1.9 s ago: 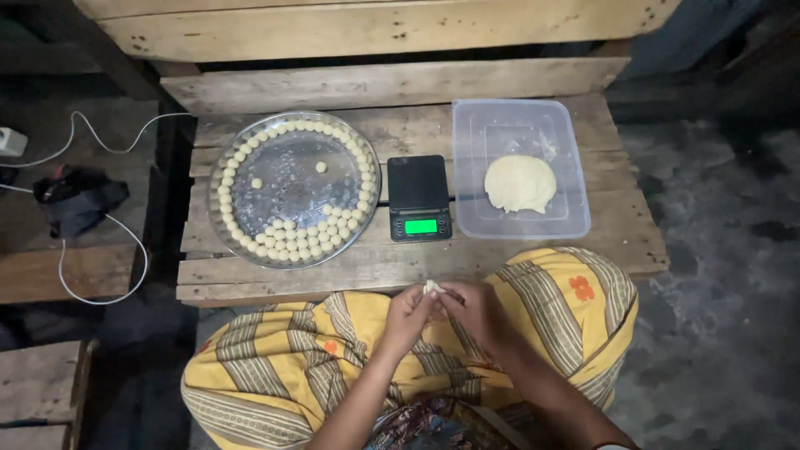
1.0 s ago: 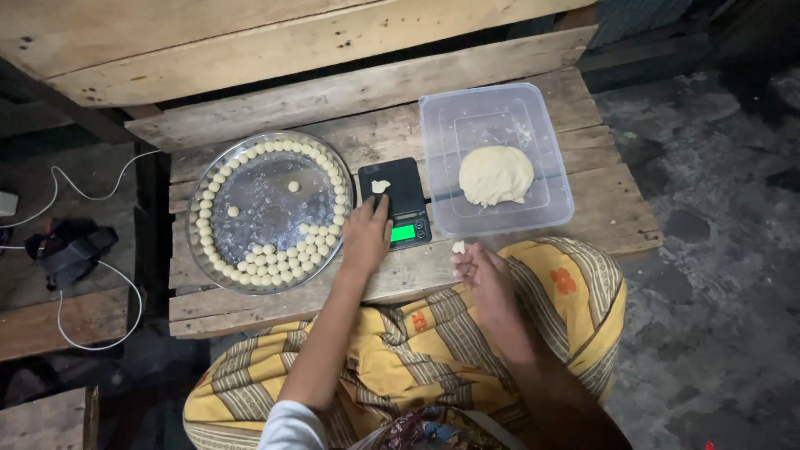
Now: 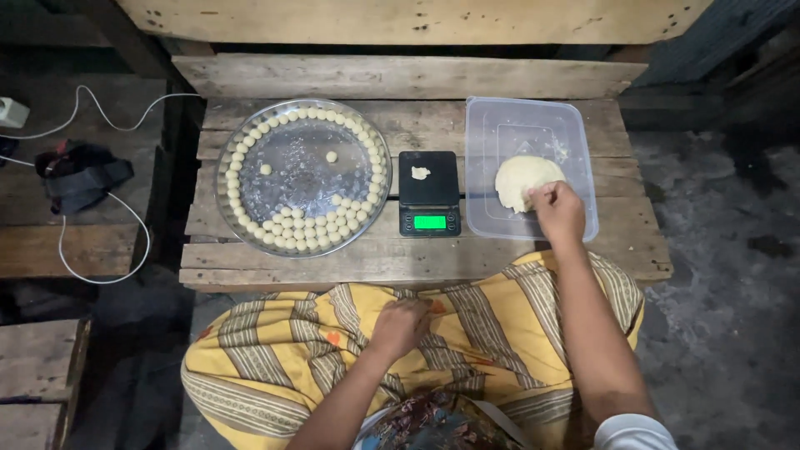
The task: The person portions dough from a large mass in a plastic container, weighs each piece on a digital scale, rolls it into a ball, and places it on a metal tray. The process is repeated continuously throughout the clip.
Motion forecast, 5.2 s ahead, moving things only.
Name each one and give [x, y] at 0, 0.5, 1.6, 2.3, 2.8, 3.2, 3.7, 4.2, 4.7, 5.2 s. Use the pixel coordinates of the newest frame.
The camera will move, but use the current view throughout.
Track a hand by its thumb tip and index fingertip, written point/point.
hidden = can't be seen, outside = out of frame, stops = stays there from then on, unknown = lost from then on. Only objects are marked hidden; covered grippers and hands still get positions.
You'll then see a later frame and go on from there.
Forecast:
small dough piece: [420, 172] [420, 172] [420, 172] [417, 174] [394, 296] hidden hidden hidden hidden hidden
left hand: [430, 318]/[427, 314] [428, 317]/[429, 309] [427, 316]/[429, 305] [429, 315]/[428, 310] [373, 279]/[396, 282] [442, 295]/[456, 275] [440, 320]/[440, 265] [429, 327]/[436, 281] [395, 403]/[405, 337] [384, 351]/[397, 302]
right hand: [532, 190]/[544, 196] [504, 213]/[505, 202] [509, 201]/[513, 201] [415, 179]/[425, 172] [414, 302]/[404, 295] [449, 316]/[446, 268] [472, 384]/[471, 300] [424, 408]/[422, 327] [420, 364]/[431, 306] [392, 371]/[398, 326]

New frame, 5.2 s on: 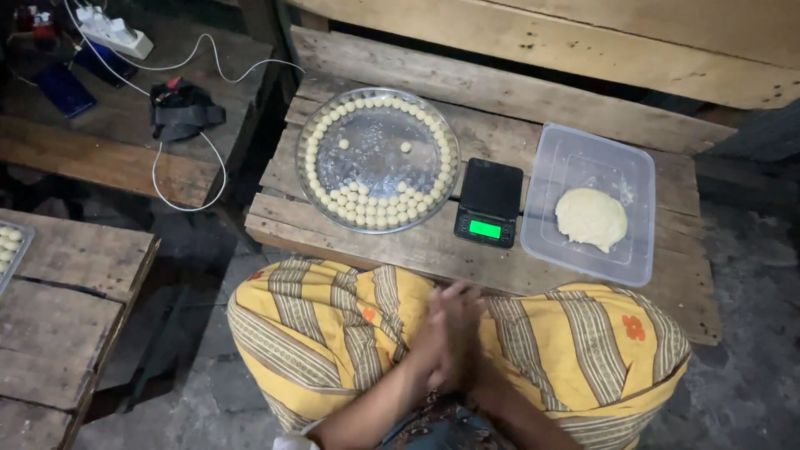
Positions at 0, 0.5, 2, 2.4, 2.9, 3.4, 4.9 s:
left hand: [441, 325]/[457, 287] [417, 289]/[421, 278] [376, 197]/[372, 187] [385, 197]/[375, 191] [387, 197]/[374, 201] [398, 206]/[385, 180] [549, 297]/[565, 271]
right hand: [442, 347]/[463, 304] [486, 321]/[517, 266] [473, 283]/[494, 259] [488, 286]/[505, 256] [490, 286]/[505, 257] [483, 285]/[499, 257] [574, 238]/[588, 235]

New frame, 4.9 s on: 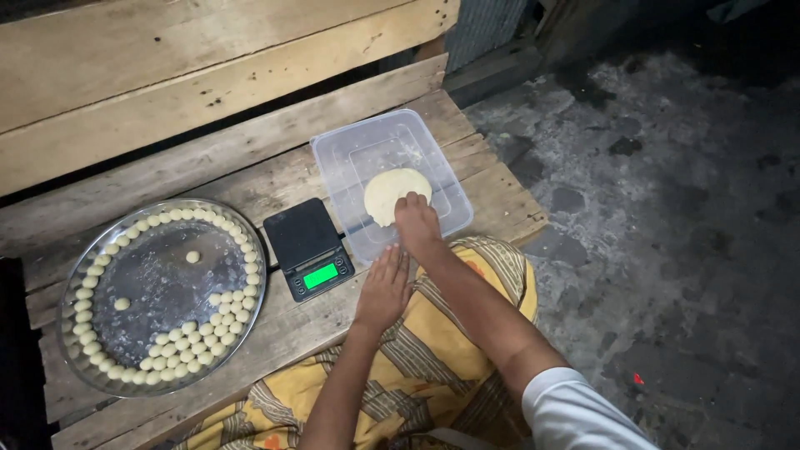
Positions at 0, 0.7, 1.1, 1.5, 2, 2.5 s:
small dough piece: hidden hidden hidden [396, 223] [323, 236] [303, 249]
left hand: [413, 286]/[408, 255] [416, 284]/[408, 254] [419, 283]/[409, 252] [421, 281]/[410, 252] [375, 384]/[377, 361] [330, 413]/[345, 413]
right hand: [400, 218]/[406, 210] [402, 213]/[407, 212] [412, 212]/[412, 213] [395, 224]/[393, 217] [328, 238]/[329, 237] [359, 241]/[359, 233]

